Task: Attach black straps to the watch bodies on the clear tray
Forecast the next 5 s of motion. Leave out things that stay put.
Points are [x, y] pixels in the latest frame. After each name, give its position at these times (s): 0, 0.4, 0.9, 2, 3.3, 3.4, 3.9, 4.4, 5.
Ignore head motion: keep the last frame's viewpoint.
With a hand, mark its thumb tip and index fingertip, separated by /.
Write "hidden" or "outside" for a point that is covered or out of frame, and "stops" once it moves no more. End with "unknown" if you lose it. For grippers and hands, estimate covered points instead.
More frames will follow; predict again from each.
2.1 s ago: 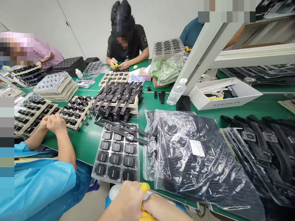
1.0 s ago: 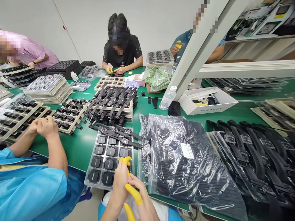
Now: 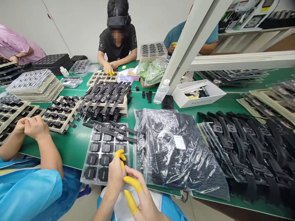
left hand: [121, 163]/[124, 156] [123, 167]/[126, 154] [126, 170]/[132, 159] [121, 168]/[123, 175] [131, 179]/[126, 185] [136, 179]/[126, 176] [121, 179]/[125, 159] [121, 166]/[129, 162] [129, 173]/[134, 169]
right hand: [129, 192]/[125, 175] [135, 184]/[128, 171] [133, 178]/[127, 170] [134, 188]/[140, 184] [134, 173]/[143, 173] [130, 173]/[139, 172] [124, 179]/[124, 172] [127, 171]/[130, 174] [133, 166]/[134, 174]

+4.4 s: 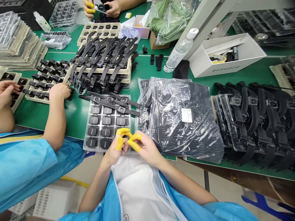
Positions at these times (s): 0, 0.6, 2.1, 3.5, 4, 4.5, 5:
left hand: [122, 138]/[130, 134] [130, 144]/[135, 141] [130, 150]/[129, 151] [134, 148]/[127, 153] [131, 149]/[135, 142] [143, 154]/[144, 143] [121, 136]/[124, 125]
right hand: [128, 143]/[131, 145] [135, 138]/[135, 145] [134, 152]/[135, 157] [130, 160]/[134, 156] [127, 164]/[136, 166] [131, 167]/[136, 167] [127, 161]/[127, 142]

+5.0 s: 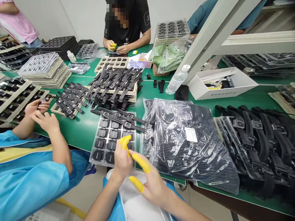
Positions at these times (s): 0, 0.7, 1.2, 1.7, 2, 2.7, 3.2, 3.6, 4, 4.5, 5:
black watch body: [115, 125] [115, 125] [115, 125] [115, 125] [115, 125] [115, 125] [115, 125] [115, 125] [115, 125] [114, 125] [115, 132]
pair of black watch straps: hidden hidden hidden hidden hidden hidden hidden hidden [155, 118] [174, 124] [152, 160]
left hand: [127, 149]/[131, 138] [127, 154]/[132, 141] [135, 155]/[142, 150] [125, 155]/[131, 164] [130, 161]/[129, 174] [138, 163]/[129, 172] [144, 168]/[135, 167] [125, 155]/[129, 159] [119, 147]/[122, 149] [115, 128]/[115, 126] [117, 135]/[117, 132]
right hand: [133, 175]/[133, 155] [134, 169]/[130, 160] [136, 162]/[140, 163] [135, 180]/[139, 176] [139, 185]/[142, 176] [142, 181]/[145, 174] [138, 167]/[146, 165] [142, 140]/[140, 137] [154, 110]/[160, 107] [170, 114]/[175, 115] [149, 153]/[148, 159]

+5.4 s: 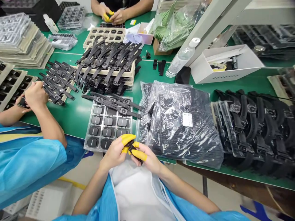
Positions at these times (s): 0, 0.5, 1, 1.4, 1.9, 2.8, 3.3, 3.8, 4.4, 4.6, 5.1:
black watch body: [130, 144] [130, 145] [132, 145] [132, 145] [103, 133] [132, 146] [134, 147] [128, 144] [111, 112] stops
pair of black watch straps: [137, 153] [139, 154] [140, 155] [140, 155] [118, 143] [136, 158] [139, 156] [134, 146] [118, 114] stops
left hand: [125, 147]/[136, 138] [126, 148]/[136, 140] [130, 151]/[137, 139] [129, 150]/[136, 139] [104, 133]/[104, 132] [126, 150]/[138, 140] [132, 152]/[139, 140] [118, 147]/[127, 135] [99, 108]/[103, 110] [100, 106]/[103, 106] [95, 116]/[96, 114]
right hand: [133, 150]/[131, 153] [135, 150]/[133, 153] [136, 146]/[136, 152] [135, 147]/[134, 152] [131, 153]/[134, 159] [135, 149]/[136, 153] [134, 148]/[135, 151] [132, 149]/[133, 149] [124, 115]/[123, 114] [124, 115]/[123, 114] [153, 100]/[157, 96]

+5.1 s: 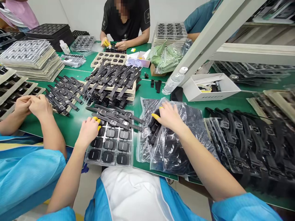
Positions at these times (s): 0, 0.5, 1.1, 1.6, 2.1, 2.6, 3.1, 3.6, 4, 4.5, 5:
black watch body: [100, 122] [100, 121] [118, 150] [133, 156] [132, 156] [134, 155] [125, 158] [105, 145] [131, 158] [133, 158] [133, 161]
pair of black watch straps: [154, 123] [155, 120] [157, 142] [142, 169] [141, 168] [140, 161] [142, 170] [121, 164] [133, 171] [136, 169] [137, 170]
left hand: [98, 127]/[99, 125] [98, 125]/[99, 124] [119, 151]/[120, 146] [125, 162]/[138, 152] [127, 161]/[136, 150] [131, 161]/[137, 153] [130, 159]/[129, 156] [111, 144]/[110, 140] [125, 165]/[137, 153] [128, 164]/[136, 151] [130, 167]/[138, 157]
right hand: [153, 114]/[157, 111] [154, 115]/[158, 110] [157, 127]/[151, 133] [136, 159]/[134, 165] [136, 155]/[135, 161] [137, 153]/[136, 155] [137, 157]/[133, 162] [135, 162]/[135, 165] [132, 162]/[131, 168] [136, 158]/[132, 163] [134, 162]/[132, 165]

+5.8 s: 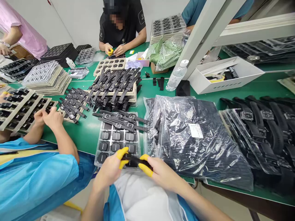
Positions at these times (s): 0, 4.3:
black watch body: [129, 157] [106, 126]
pair of black watch straps: [139, 161] [114, 128]
right hand: [139, 165]/[140, 166] [164, 128]/[166, 121]

